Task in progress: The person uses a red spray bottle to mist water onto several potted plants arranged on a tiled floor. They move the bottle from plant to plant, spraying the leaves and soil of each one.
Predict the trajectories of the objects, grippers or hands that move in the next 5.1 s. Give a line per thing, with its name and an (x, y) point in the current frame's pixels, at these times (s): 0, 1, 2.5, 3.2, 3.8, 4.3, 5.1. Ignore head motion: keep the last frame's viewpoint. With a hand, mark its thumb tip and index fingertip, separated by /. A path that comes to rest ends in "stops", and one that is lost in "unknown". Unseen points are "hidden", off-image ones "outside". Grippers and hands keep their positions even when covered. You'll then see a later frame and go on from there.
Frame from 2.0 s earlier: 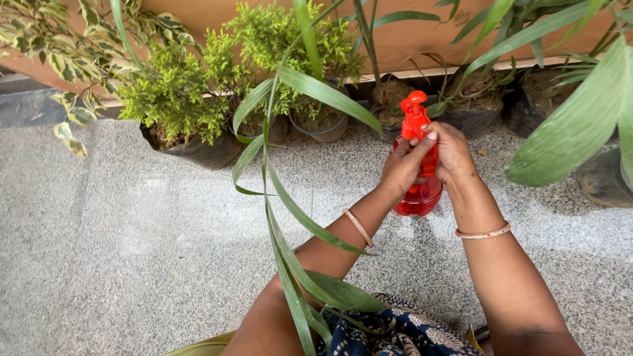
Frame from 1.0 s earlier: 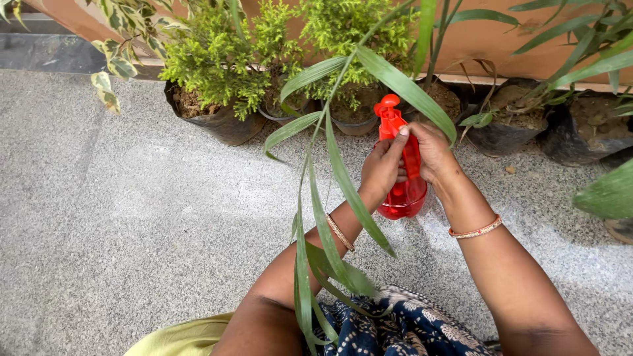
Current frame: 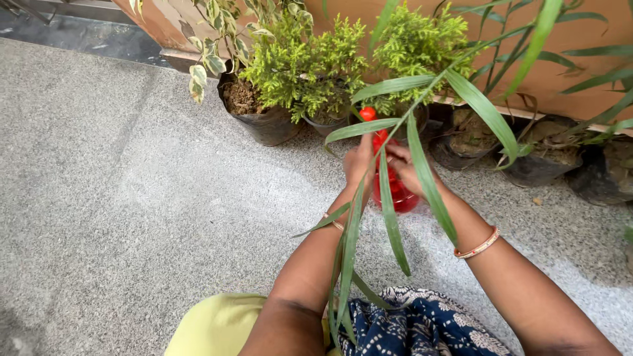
red spray bottle: (388, 166) (341, 158) (269, 136) (268, 137) (270, 137) (269, 137) (297, 154)
left hand: (369, 130)/(378, 152) (331, 122)/(337, 126) (266, 110)/(272, 112) (262, 112)/(269, 116) (266, 112)/(272, 116) (262, 109)/(271, 121) (287, 114)/(298, 122)
right hand: (389, 159)/(383, 148) (345, 173)/(339, 140) (285, 176)/(268, 140) (280, 177)/(266, 142) (279, 174)/(266, 143) (278, 171)/(264, 141) (299, 185)/(288, 142)

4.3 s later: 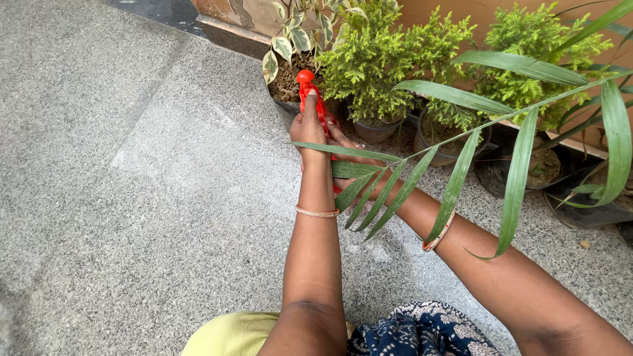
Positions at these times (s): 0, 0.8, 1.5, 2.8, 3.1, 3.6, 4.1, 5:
red spray bottle: (316, 131) (343, 154) (367, 163) (393, 177) (414, 181) (428, 183) stops
left hand: (311, 99)/(317, 113) (337, 108)/(346, 118) (356, 117)/(368, 131) (391, 134)/(395, 130) (418, 139)/(422, 153) (428, 139)/(425, 159) (434, 143)/(430, 161) (430, 145)/(428, 157)
right hand: (326, 170)/(316, 134) (343, 188)/(338, 140) (360, 197)/(356, 160) (392, 195)/(394, 153) (414, 198)/(423, 160) (424, 201)/(437, 161) (428, 206)/(437, 166) (423, 205)/(436, 169)

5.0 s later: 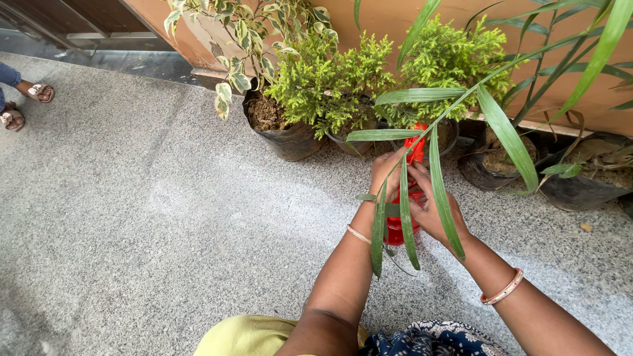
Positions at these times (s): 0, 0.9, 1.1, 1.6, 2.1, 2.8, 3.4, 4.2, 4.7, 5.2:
red spray bottle: (408, 184) (409, 183) (410, 180) (412, 183) (412, 186) (432, 191) (480, 206) (491, 206) (502, 208) (562, 220)
left hand: (406, 145)/(409, 157) (410, 146)/(411, 160) (409, 144)/(408, 163) (409, 147)/(418, 152) (411, 153)/(420, 153) (425, 156)/(432, 165) (488, 171)/(486, 183) (504, 176)/(497, 187) (514, 173)/(508, 188) (585, 179)/(577, 194)
right hand: (404, 205)/(413, 168) (408, 203)/(411, 162) (409, 202)/(413, 166) (413, 204)/(415, 168) (409, 203)/(415, 168) (435, 204)/(436, 177) (502, 193)/(510, 177) (524, 183)/(515, 168) (547, 186)/(534, 168) (626, 189)/(603, 177)

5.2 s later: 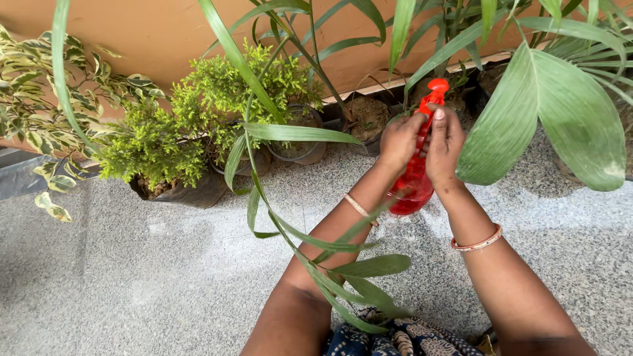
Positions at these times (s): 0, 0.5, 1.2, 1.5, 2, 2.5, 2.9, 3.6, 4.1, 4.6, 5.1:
red spray bottle: (420, 153) (427, 151) (430, 151) (430, 152) (432, 153) (474, 149) (476, 146) (480, 144) (507, 128) (524, 135) (525, 156)
left hand: (422, 111)/(427, 124) (434, 110)/(433, 127) (437, 113)/(436, 126) (439, 114)/(438, 127) (443, 118)/(440, 132) (494, 118)/(487, 113) (495, 119)/(492, 117) (496, 121)/(499, 107) (526, 107)/(533, 101) (539, 96)/(543, 107) (552, 134)/(564, 122)
right hand: (442, 111)/(429, 105) (450, 113)/(444, 100) (455, 111)/(444, 104) (453, 113)/(441, 111) (453, 129)/(458, 107) (513, 111)/(498, 110) (509, 107)/(500, 106) (521, 106)/(512, 103) (546, 94)/(550, 89) (569, 97)/(565, 95) (560, 128)/(584, 124)

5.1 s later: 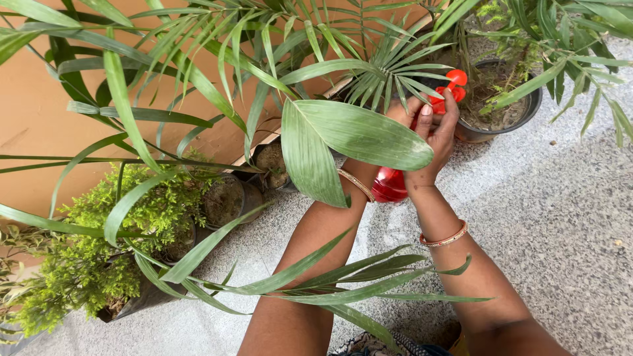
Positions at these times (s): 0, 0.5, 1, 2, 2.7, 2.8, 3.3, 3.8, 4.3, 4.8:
red spray bottle: (418, 136) (423, 139) (425, 133) (409, 119) (401, 120) (392, 129) (374, 146) (349, 164) (339, 157) (355, 162)
left hand: (432, 108)/(438, 92) (438, 119)/(440, 100) (437, 124)/(443, 101) (412, 94)/(414, 81) (408, 96)/(408, 78) (404, 103)/(391, 78) (370, 115)/(367, 105) (334, 140)/(342, 139) (336, 141)/(347, 149) (366, 156)/(369, 144)
right hand: (426, 107)/(448, 92) (436, 114)/(459, 99) (435, 119)/(458, 104) (420, 92)/(428, 79) (413, 95)/(413, 80) (400, 100)/(400, 87) (371, 127)/(384, 104) (345, 142)/(349, 121) (346, 122)/(352, 115) (359, 124)/(369, 119)

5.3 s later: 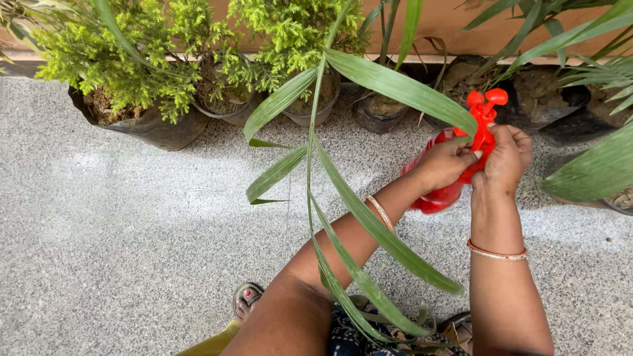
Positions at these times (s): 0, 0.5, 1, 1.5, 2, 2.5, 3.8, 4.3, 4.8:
red spray bottle: (457, 155) (454, 153) (415, 157) (411, 153) (411, 154) (408, 153) (402, 156) stops
left hand: (479, 154)/(481, 147) (477, 157)/(468, 143) (437, 158)/(432, 149) (432, 153)/(425, 144) (432, 160)/(428, 151) (431, 159)/(423, 149) (426, 161)/(419, 152) stops
right hand: (498, 123)/(508, 128) (497, 123)/(501, 129) (444, 124)/(452, 121) (442, 118)/(447, 120) (438, 120)/(446, 124) (437, 120)/(443, 124) (424, 122)/(435, 120) (424, 128)/(437, 126) (430, 123)/(433, 126)

